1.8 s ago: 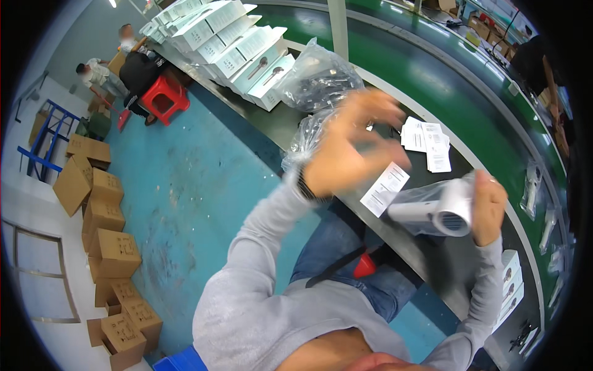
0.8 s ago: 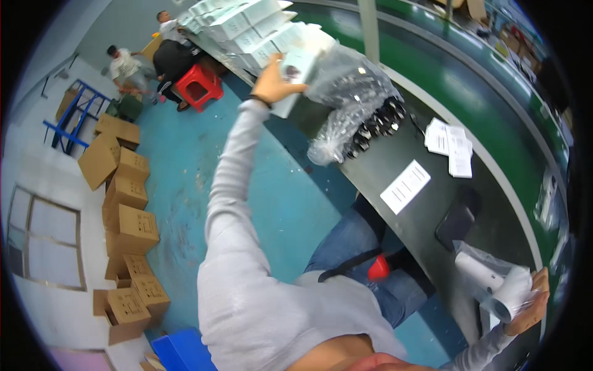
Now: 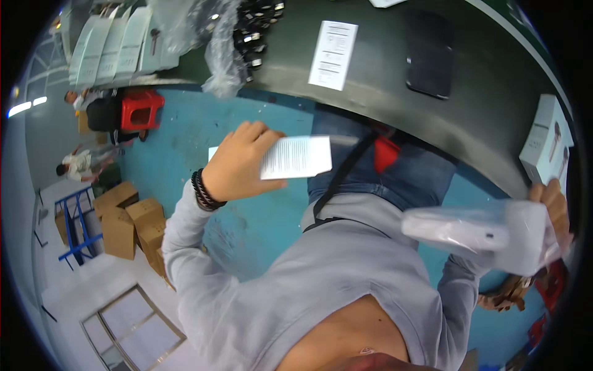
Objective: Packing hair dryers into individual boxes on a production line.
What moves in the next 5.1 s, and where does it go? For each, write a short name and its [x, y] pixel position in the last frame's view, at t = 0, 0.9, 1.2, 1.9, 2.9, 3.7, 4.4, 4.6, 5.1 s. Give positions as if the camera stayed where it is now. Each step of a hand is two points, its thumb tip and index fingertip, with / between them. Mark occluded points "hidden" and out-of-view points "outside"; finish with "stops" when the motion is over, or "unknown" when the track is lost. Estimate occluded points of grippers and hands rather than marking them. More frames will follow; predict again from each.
white hair dryer in plastic bag: [482, 235] [442, 188] [442, 171] [415, 174] hidden hidden hidden hidden hidden
light blue hair dryer box: [283, 158] [354, 170] [365, 173] [379, 173] [395, 160] [412, 185] [406, 185] [408, 189] [408, 194]
left hand: [278, 181]/[279, 136] [339, 207]/[354, 144] [358, 213]/[376, 156] [373, 201]/[377, 148] [392, 200]/[394, 135] [401, 204]/[410, 154] [396, 162]/[391, 146] [408, 167]/[412, 146] [403, 169]/[411, 161]
right hand: [552, 238]/[551, 216] [513, 167]/[492, 174] [497, 148]/[471, 152] [426, 172]/[424, 161] [421, 174]/[416, 168] [412, 187]/[425, 169] [420, 168]/[415, 158] [424, 171]/[423, 149] [427, 178]/[424, 161]

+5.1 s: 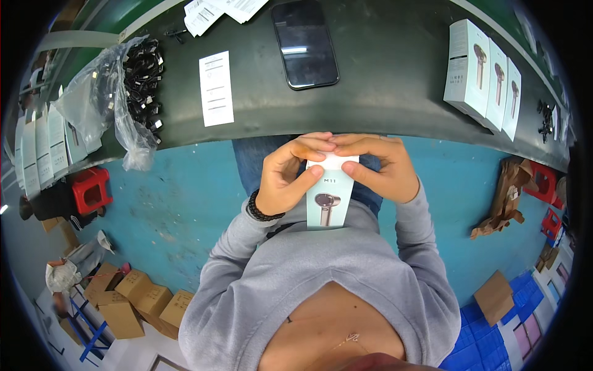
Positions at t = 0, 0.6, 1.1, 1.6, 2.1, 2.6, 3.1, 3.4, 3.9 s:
light blue hair dryer box: [329, 192] [332, 195] [341, 187] [419, 66] [447, 43] stops
light blue hair dryer box: hidden hidden hidden hidden hidden [47, 190] [56, 129] [52, 114] [52, 133]
left hand: [320, 168]/[323, 159] [327, 169]/[332, 160] [338, 175]/[341, 173] [412, 90]/[392, 28] [460, 105]/[448, 36] [463, 159]/[479, 77] [66, 134]/[49, 132] [61, 134]/[40, 128] [62, 142]/[38, 136]
right hand: [346, 166]/[337, 153] [360, 169]/[343, 154] [344, 198]/[353, 161] [427, 64]/[441, 44] [500, 100]/[514, 100] [514, 89]/[528, 88] outside unknown

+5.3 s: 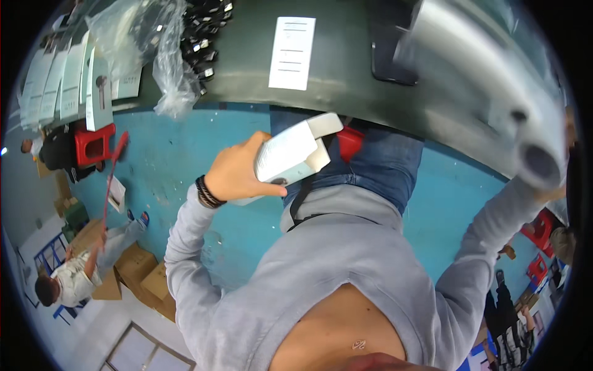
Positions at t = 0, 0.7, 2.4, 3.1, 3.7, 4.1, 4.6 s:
white hair dryer in plastic bag: [491, 88] [416, 170] [339, 132] hidden hidden hidden hidden
light blue hair dryer box: [287, 158] [319, 160] [344, 156] [372, 178] [369, 181] [373, 184] [375, 181]
left hand: [282, 194]/[270, 143] [312, 212]/[319, 135] [353, 180]/[329, 129] [377, 182]/[373, 169] [373, 167]/[380, 154] [377, 167]/[383, 155] [381, 163]/[388, 156]

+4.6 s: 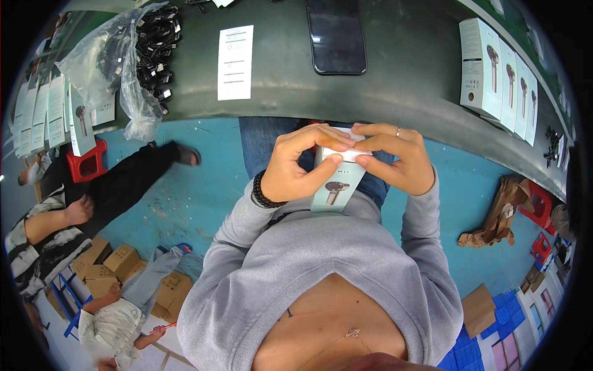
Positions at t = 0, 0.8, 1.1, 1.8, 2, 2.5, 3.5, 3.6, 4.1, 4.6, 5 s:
light blue hair dryer box: [336, 176] [334, 179] [335, 178] [335, 177] [333, 180] [347, 170] [484, 77] [478, 69] [467, 29] stops
left hand: [336, 157]/[342, 150] [337, 168]/[340, 158] [335, 163]/[340, 156] [334, 160]/[340, 153] [333, 164]/[337, 158] [340, 175]/[338, 171] [464, 134]/[464, 61] [462, 124]/[461, 53] [448, 136]/[454, 64] [279, 157]/[294, 111] [256, 60]/[219, 12]
right hand: [360, 160]/[359, 148] [358, 169]/[357, 152] [358, 165]/[357, 150] [361, 161]/[358, 146] [359, 166]/[355, 151] [342, 196]/[353, 158] [525, 117]/[533, 110] [523, 116]/[531, 108] unknown

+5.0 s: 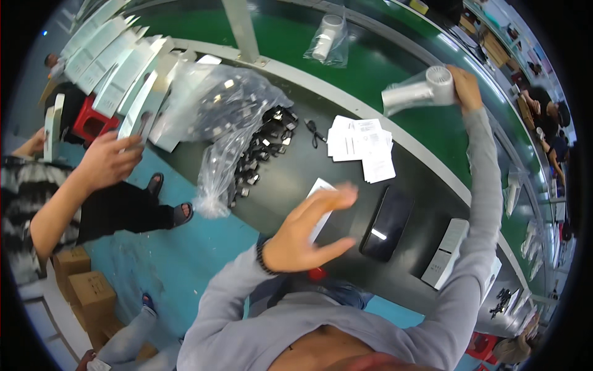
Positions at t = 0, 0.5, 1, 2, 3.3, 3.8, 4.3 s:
white hair dryer in plastic bag: [422, 91] [413, 273] [372, 293] [422, 281] [386, 298] [342, 293] [337, 291]
light blue hair dryer box: [145, 107] [145, 107] [145, 107] [122, 114] [309, 304] [316, 299] [314, 296]
left hand: [351, 247]/[356, 204] [398, 301]/[424, 253] [362, 339]/[379, 241] [128, 120]/[121, 90] [288, 340]/[318, 283] [300, 334]/[319, 277] [305, 323]/[326, 275]
right hand: [449, 65]/[445, 76] [448, 279]/[452, 249] [391, 286]/[419, 295] [486, 240]/[489, 265] [444, 295]/[432, 320] [361, 307]/[369, 306] [350, 306]/[348, 300]

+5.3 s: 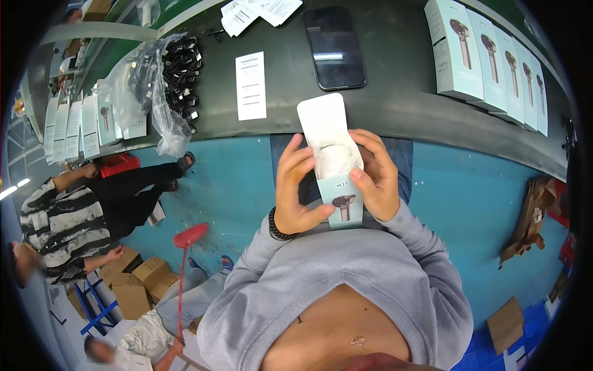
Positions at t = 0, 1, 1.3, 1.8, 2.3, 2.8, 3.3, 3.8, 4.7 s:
light blue hair dryer box: [340, 185] [342, 175] [344, 179] [349, 189] [357, 192] [351, 188] [350, 187] [348, 187] [350, 182]
left hand: [336, 207]/[307, 153] [341, 168]/[339, 149] [342, 162]/[320, 123] [351, 177]/[341, 158] [347, 169]/[343, 172] [346, 179]/[344, 166] [340, 170]/[346, 161] [339, 172]/[340, 168] [351, 172]/[346, 163]
right hand: [350, 170]/[352, 134] [351, 162]/[346, 148] [354, 169]/[348, 149] [360, 170]/[351, 143] [367, 169]/[357, 149] [367, 173]/[360, 155] [369, 164]/[360, 155] [369, 167]/[359, 157] [361, 173]/[369, 168]

